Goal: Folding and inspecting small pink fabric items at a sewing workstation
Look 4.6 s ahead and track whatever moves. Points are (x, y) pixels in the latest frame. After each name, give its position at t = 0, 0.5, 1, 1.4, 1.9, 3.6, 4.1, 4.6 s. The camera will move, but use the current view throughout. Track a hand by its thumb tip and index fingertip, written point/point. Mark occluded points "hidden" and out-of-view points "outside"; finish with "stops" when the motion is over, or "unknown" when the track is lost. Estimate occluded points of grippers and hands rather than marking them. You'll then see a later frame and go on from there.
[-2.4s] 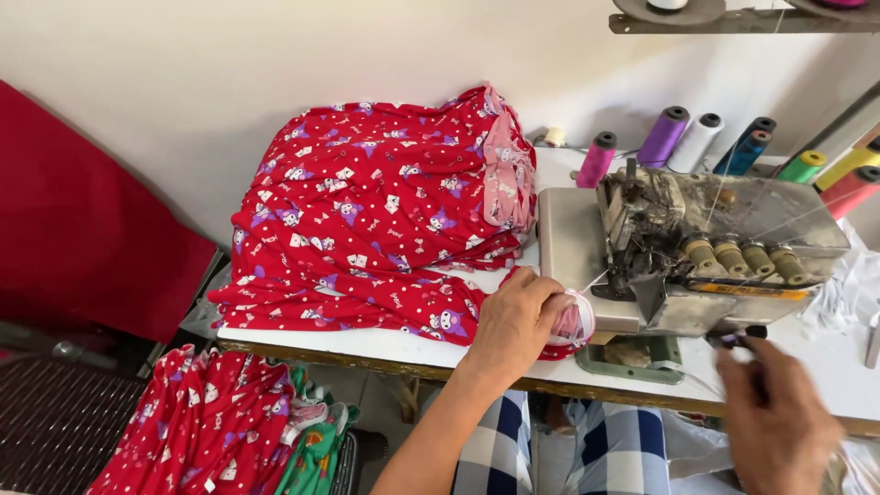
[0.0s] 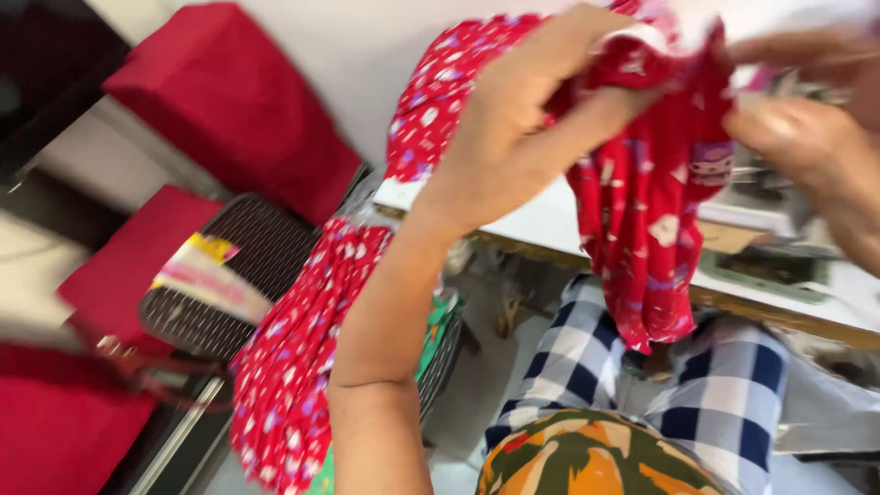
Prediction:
red printed children's pants: (646, 179) (80, 303) (378, 237) stops
left hand: (634, 90)/(644, 48) (66, 133)/(78, 93) (387, 177)/(383, 145) (822, 259)/(838, 253) outside outside outside outside

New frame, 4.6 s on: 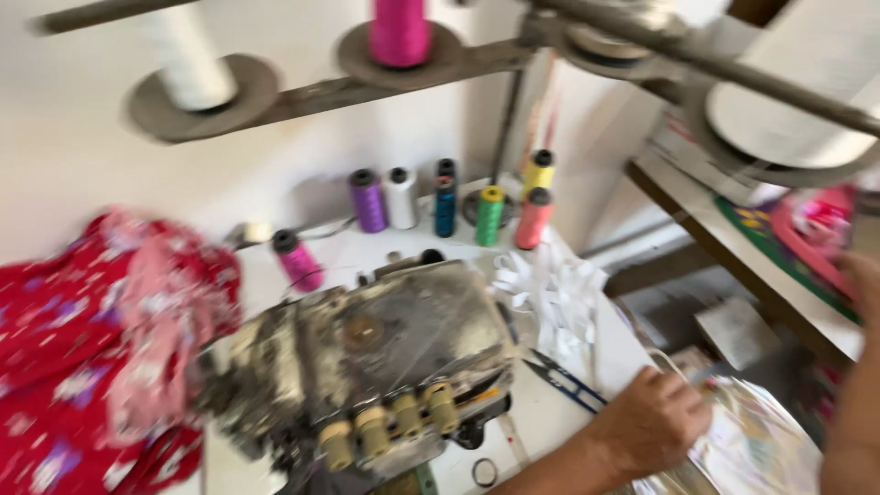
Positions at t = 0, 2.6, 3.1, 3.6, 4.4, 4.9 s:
red printed children's pants: (83, 357) (83, 357) (83, 357) (83, 357) outside outside

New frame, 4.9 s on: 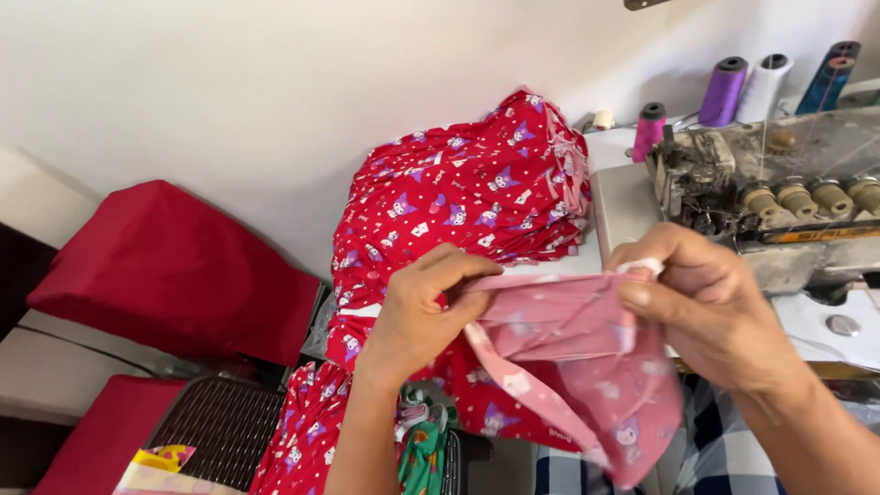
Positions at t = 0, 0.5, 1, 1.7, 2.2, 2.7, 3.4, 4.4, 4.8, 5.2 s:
red printed children's pants: (516, 364) (555, 298) (555, 292) (553, 274) (586, 278) (591, 274) (575, 276) (560, 271) stops
white elastic loop: hidden hidden hidden hidden hidden hidden outside (595, 308) (540, 299) (536, 306)
left hand: (483, 293)/(499, 274) (582, 155)/(605, 144) (679, 246)/(691, 229) (675, 210)/(681, 191) (718, 275)/(722, 251) (696, 291)/(714, 264) (687, 295)/(699, 264) (568, 302)/(570, 311) (515, 286)/(525, 290) (529, 282)/(530, 285)
right hand: (626, 291)/(633, 291) (696, 308)/(685, 302) (715, 302)/(708, 260) (726, 294)/(725, 279) (735, 257)/(726, 245) outside outside (655, 347)/(649, 353) (645, 335)/(643, 339) (707, 355)/(710, 345)

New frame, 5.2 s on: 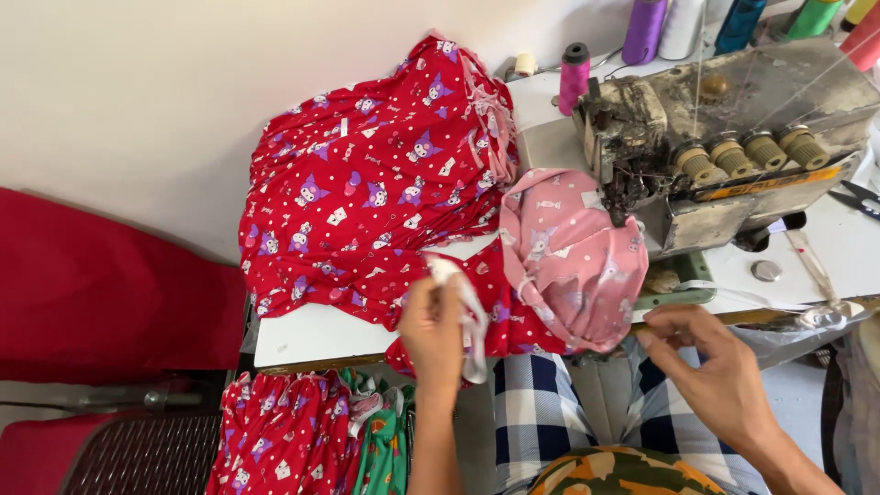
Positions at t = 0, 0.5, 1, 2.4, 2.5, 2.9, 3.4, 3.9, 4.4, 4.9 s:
red printed children's pants: (474, 296) (474, 296) (474, 296) (494, 299) (494, 297) (489, 281) (482, 265) (482, 233) (470, 254) (448, 270)
white elastic loop: (465, 309) (598, 328) (621, 314) (635, 307) (634, 306) (636, 288) (638, 284) (627, 256) (610, 253) (599, 251)
left hand: (454, 283)/(456, 285) (608, 331)/(592, 322) (614, 296)/(615, 283) (631, 248)/(628, 245) (634, 243)/(629, 237) (612, 208)/(616, 207) (617, 211)/(613, 199) (602, 194)/(598, 181) (588, 178)/(578, 171) (584, 177)/(564, 165)
right hand: (646, 339)/(649, 327) (634, 340)/(635, 314) (654, 314)/(642, 319) (655, 299)/(650, 324) (659, 298)/(645, 318) (666, 292)/(656, 308) (680, 297)/(668, 302) (672, 283)/(688, 300) (640, 262)/(669, 284) (632, 265)/(661, 286)

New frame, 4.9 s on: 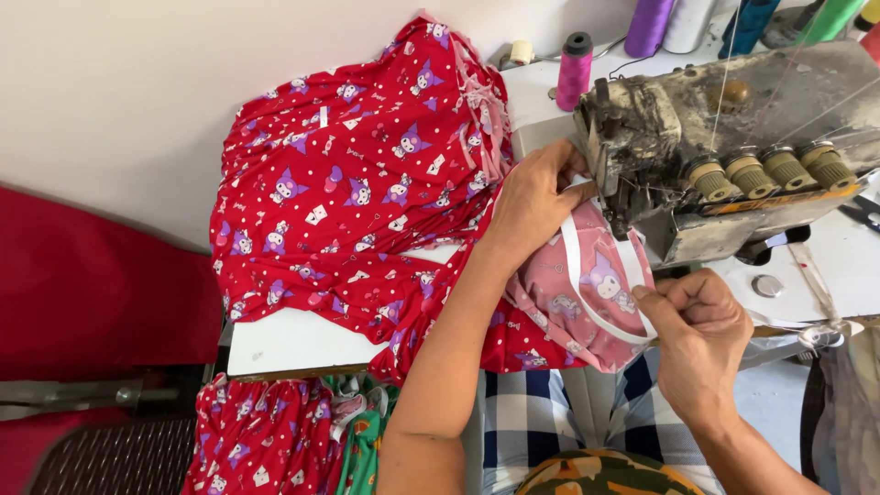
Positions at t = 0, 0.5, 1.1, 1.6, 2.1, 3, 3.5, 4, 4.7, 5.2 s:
red printed children's pants: (440, 302) (429, 335) (417, 350) (422, 348) (421, 344) (468, 383) (598, 386) (533, 431) (483, 412) (428, 400)
white elastic loop: (605, 275) (600, 295) (616, 334) (608, 320) (612, 317) (622, 329) (614, 372) (590, 360) (558, 331) (606, 369)
left hand: (591, 191)/(569, 177) (594, 254)/(586, 226) (491, 346)/(515, 339) (523, 363)/(553, 369) (533, 395)/(545, 387) (590, 439)/(588, 431) (604, 441)/(575, 421) (517, 387)/(528, 380) (499, 356)/(517, 339) (575, 455)/(593, 477)
right hand: (640, 291)/(673, 318) (638, 326)/(624, 289) (625, 433)/(621, 421) (602, 411)/(587, 388) (606, 403)/(611, 401) (628, 432)/(593, 420) unknown

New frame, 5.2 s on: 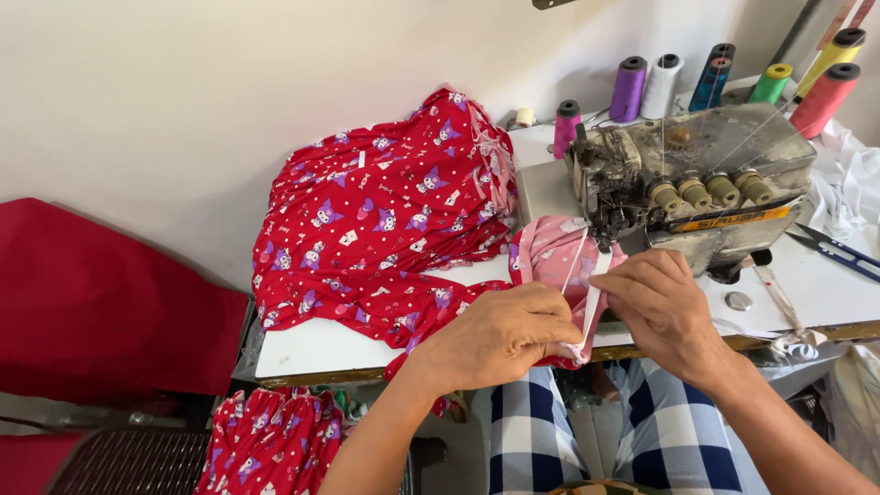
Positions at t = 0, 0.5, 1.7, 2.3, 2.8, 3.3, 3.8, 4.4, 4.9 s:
red printed children's pants: (461, 302) (471, 311) (471, 307) (472, 303) (468, 284) (477, 289) (477, 315) (476, 317) (476, 305)
white elastic loop: (586, 289) (612, 306) (610, 303) (609, 301) (604, 268) (589, 248) (602, 306) (598, 304) (601, 292)
left hand: (564, 342)/(575, 346) (576, 334)/(593, 335) (574, 315)/(579, 316) (572, 329)/(585, 324) (568, 292)/(586, 282) (554, 250)/(565, 245) (626, 409)/(602, 413) (617, 391)/(595, 393) (623, 382)/(609, 383)
right hand: (605, 294)/(594, 281) (648, 371)/(641, 364) (648, 381)/(637, 374) (667, 393)/(648, 379) (652, 338)/(635, 328) (620, 284)/(612, 276) (626, 289)/(611, 276) (641, 318)/(630, 314) (625, 309)/(612, 304)

